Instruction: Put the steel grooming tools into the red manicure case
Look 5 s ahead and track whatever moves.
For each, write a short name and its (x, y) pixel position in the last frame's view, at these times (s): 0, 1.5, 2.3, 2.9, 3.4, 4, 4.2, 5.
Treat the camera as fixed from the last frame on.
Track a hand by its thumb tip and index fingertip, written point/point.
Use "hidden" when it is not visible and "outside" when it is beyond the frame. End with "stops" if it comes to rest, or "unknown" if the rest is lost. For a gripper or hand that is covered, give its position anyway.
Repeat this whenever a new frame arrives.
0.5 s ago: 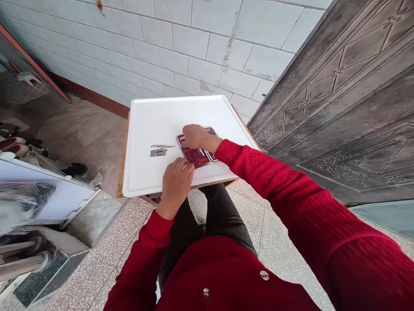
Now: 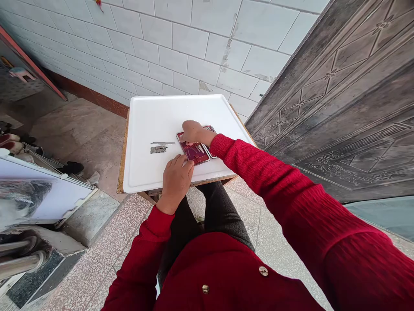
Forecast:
thin steel manicure stick: hidden (187, 139) (164, 139) stops

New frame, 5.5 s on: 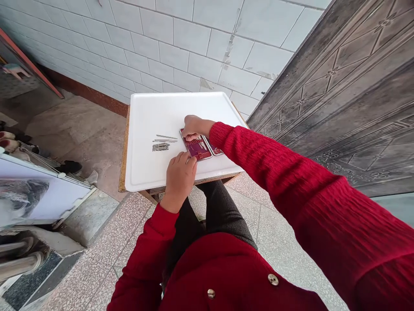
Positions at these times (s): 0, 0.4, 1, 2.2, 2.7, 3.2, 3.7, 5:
right hand: (186, 140)/(185, 140) (175, 125)/(176, 128) (185, 135)/(186, 138) (168, 130)/(170, 132) (190, 131)/(192, 132) (201, 139)/(195, 137) (193, 137)/(196, 138) (193, 136)/(195, 139)

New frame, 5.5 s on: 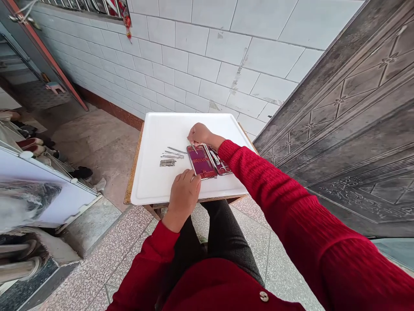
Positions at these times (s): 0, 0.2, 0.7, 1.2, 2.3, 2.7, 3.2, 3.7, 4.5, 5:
red manicure case: (208, 161) (206, 162) (210, 161) (209, 162) (209, 162) (209, 161) (205, 163) (207, 163) (216, 158) (208, 160)
slim steel cuticle tool: (193, 145) (179, 147) (177, 149) (177, 149) (177, 149) (177, 149) (177, 149) hidden hidden hidden
slim steel pick: hidden hidden hidden (205, 153) (193, 144) (190, 143) (177, 142) (170, 154) hidden hidden
left hand: (198, 181)/(200, 181) (198, 180)/(200, 180) (197, 180)/(200, 180) (198, 180)/(200, 181) (198, 181)/(201, 181) (197, 181)/(201, 181) (197, 181)/(200, 180) (197, 180)/(199, 179) (197, 166)/(197, 165) (194, 142)/(194, 145)
right hand: (191, 141)/(192, 143) (176, 145)/(176, 146) (205, 150)/(205, 154) (206, 155)/(204, 158) (193, 145)/(193, 147) (191, 146)/(192, 146) (176, 141)/(176, 142) (170, 145)/(167, 148) (218, 132)/(215, 134) (223, 140)/(221, 139)

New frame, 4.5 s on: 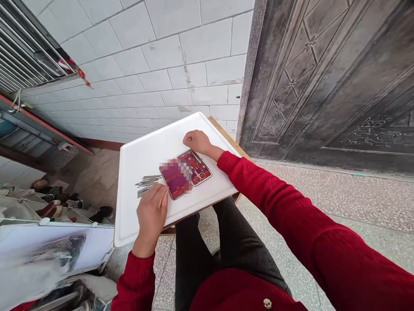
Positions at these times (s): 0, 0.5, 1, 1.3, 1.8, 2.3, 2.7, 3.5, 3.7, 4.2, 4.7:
steel tweezers: hidden hidden hidden hidden (197, 157) (195, 152) (204, 145) stops
thin steel ear pick: hidden hidden hidden hidden hidden hidden hidden (195, 155) (193, 148) (192, 140) (191, 142)
left hand: (166, 191)/(169, 188) (166, 163)/(168, 164) stops
right hand: (185, 143)/(184, 145) (193, 149)/(190, 148) (191, 152)/(189, 153) (199, 142)/(197, 144) (191, 151)/(196, 150) (193, 137)/(194, 141) (202, 131)/(203, 134) (191, 151)/(194, 152) (188, 138)/(190, 141) (198, 133)/(199, 135) (186, 175)/(193, 170)

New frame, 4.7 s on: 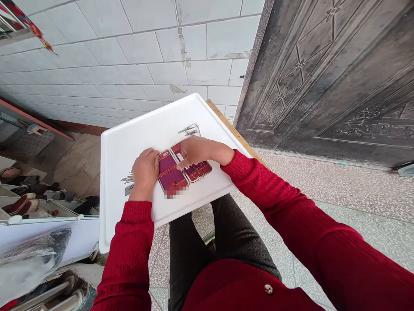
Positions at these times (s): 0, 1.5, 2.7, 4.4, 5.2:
small steel scissors: hidden hidden (202, 169) (203, 149) (203, 149)
steel cuticle nipper: hidden hidden hidden (189, 151) (192, 134)
left hand: (156, 156)/(162, 155) (157, 156)/(163, 158) (157, 157)/(162, 160) stops
right hand: (180, 169)/(189, 164) (192, 132)/(194, 134) (213, 170)/(213, 169) (191, 153)/(194, 153) (193, 131)/(199, 132)

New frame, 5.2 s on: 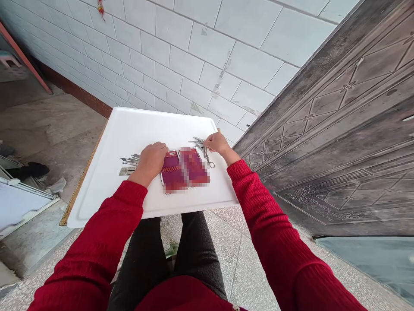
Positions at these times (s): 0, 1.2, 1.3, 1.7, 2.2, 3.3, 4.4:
steel cuticle nipper: (202, 147) hidden hidden (201, 157) stops
left hand: (160, 154)/(166, 159) (168, 201)/(170, 194) stops
right hand: (202, 145)/(208, 148) (193, 149)/(191, 153) (188, 150)/(186, 154) (148, 169)/(144, 174) (147, 169)/(141, 173) (149, 163)/(148, 169) (147, 162)/(145, 164)

